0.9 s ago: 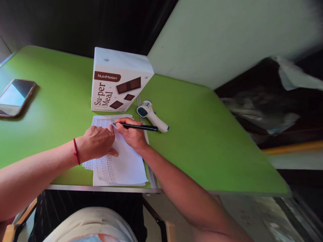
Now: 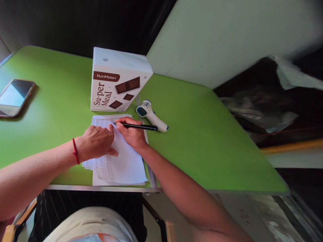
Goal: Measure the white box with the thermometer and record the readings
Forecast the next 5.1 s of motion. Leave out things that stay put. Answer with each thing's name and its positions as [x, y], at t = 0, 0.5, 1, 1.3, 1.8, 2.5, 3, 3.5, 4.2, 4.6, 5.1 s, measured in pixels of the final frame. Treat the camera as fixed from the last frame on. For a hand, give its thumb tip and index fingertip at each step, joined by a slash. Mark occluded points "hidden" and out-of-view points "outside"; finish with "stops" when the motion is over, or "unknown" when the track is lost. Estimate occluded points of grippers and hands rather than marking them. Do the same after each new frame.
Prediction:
white and blue infrared thermometer: [151, 116] [151, 116] [151, 116] [151, 116] [151, 116] [151, 116] [149, 112] [131, 116] [124, 119] stops
left hand: [114, 153]/[107, 128] [114, 152]/[108, 128] [114, 152]/[107, 129] [114, 153]/[107, 130] [114, 153]/[107, 129] [113, 150]/[108, 128] [96, 110]/[89, 90] unknown
right hand: [116, 124]/[114, 124] [117, 123]/[115, 124] [117, 123]/[115, 124] [117, 123]/[115, 124] [117, 122]/[115, 123] [139, 119]/[126, 114] [143, 117]/[147, 115] [120, 120]/[122, 119] [112, 122]/[116, 124] stops

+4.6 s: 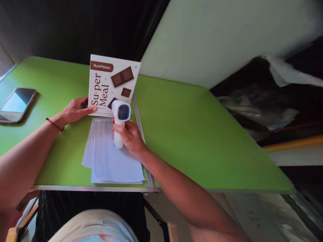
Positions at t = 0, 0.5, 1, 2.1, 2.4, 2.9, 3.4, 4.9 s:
black pen: [130, 132] [130, 132] [130, 132] [130, 132] [130, 132] [130, 132] [128, 133] [133, 126]
white and blue infrared thermometer: [120, 122] [120, 122] [120, 122] [146, 113] [145, 115] [146, 120] stops
left hand: [100, 109]/[96, 107] [101, 113]/[97, 106] [101, 114]/[97, 105] [94, 115]/[93, 99] [92, 118]/[84, 105] [114, 157]/[111, 142] [115, 165]/[110, 142] [116, 165]/[114, 138]
right hand: [111, 124]/[113, 126] [111, 124]/[113, 126] [111, 124]/[114, 127] [137, 114]/[140, 115] [138, 121]/[143, 121] [131, 122]/[132, 120] [129, 132]/[122, 124] [115, 125]/[115, 127]

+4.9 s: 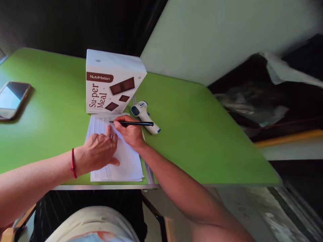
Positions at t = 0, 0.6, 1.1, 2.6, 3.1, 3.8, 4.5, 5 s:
black pen: [132, 123] [133, 123] [133, 123] [135, 121] [136, 122] [136, 121] [124, 144] [124, 144]
white and blue infrared thermometer: [145, 118] [145, 118] [145, 118] [145, 118] [145, 118] [145, 118] [145, 118] [145, 107]
left hand: [115, 163]/[113, 135] [114, 163]/[112, 135] [114, 163]/[112, 135] [114, 162]/[111, 135] [113, 162]/[111, 135] [113, 162]/[111, 135] [94, 123]/[86, 127] [95, 109]/[92, 93]
right hand: [113, 122]/[113, 124] [114, 122]/[114, 124] [115, 121]/[115, 124] [116, 121]/[117, 124] [116, 120]/[118, 123] [117, 120]/[117, 123] [133, 118]/[126, 115] [137, 112]/[141, 113]

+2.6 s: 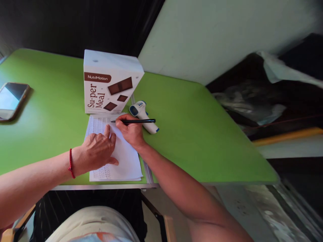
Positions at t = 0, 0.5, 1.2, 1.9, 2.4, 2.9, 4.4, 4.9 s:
black pen: [134, 121] [134, 122] [134, 121] [123, 144] stops
white and blue infrared thermometer: [144, 116] [144, 116] [144, 116] [144, 116] [143, 107] [123, 117] [120, 118] [119, 118]
left hand: [113, 162]/[110, 135] [112, 162]/[110, 135] [113, 162]/[110, 135] [93, 123]/[85, 127] [94, 110]/[91, 94] [94, 101]/[91, 105] [95, 103]/[88, 107] [95, 103]/[87, 107]
right hand: [115, 121]/[116, 124] [115, 120]/[117, 123] [116, 120]/[116, 123] [132, 118]/[125, 115] [135, 111]/[140, 113] [116, 118]/[117, 121] [111, 119]/[114, 124] [111, 119]/[115, 124]

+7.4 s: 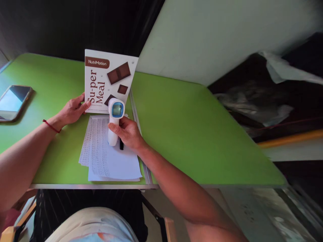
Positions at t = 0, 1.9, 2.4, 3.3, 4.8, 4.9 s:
black pen: [122, 142] [122, 142] [122, 142] [128, 132] [130, 127] [130, 127]
white and blue infrared thermometer: [115, 120] [144, 119] [142, 116] [145, 119] stops
left hand: [94, 102]/[91, 107] [95, 110]/[92, 92] [90, 123]/[78, 125] [115, 151]/[107, 129] stops
right hand: [105, 124]/[112, 126] [136, 127]/[135, 119] [139, 125]/[141, 121] [124, 126]/[118, 120] [111, 123]/[113, 127] [111, 124]/[113, 127]

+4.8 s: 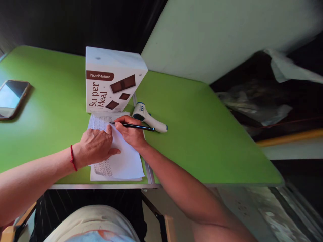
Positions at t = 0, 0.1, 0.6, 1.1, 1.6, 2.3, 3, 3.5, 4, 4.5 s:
black pen: [132, 126] [132, 126] [132, 126] [133, 126] [134, 125] [134, 125] [135, 125] [134, 124] [138, 127] [122, 132]
left hand: [116, 149]/[107, 126] [116, 149]/[107, 126] [115, 149]/[107, 126] [115, 148]/[107, 126] [114, 148]/[105, 127] [115, 148]/[106, 127] [114, 148]/[105, 127] [114, 148]/[105, 129] [114, 147]/[106, 126] [95, 118]/[83, 119]
right hand: [112, 121]/[114, 125] [112, 122]/[114, 125] [113, 121]/[115, 125] [114, 121]/[116, 125] [113, 121]/[116, 125] [117, 121]/[116, 124] [117, 121]/[116, 124] [117, 121]/[116, 124] [121, 120]/[118, 121] [132, 121]/[121, 117]

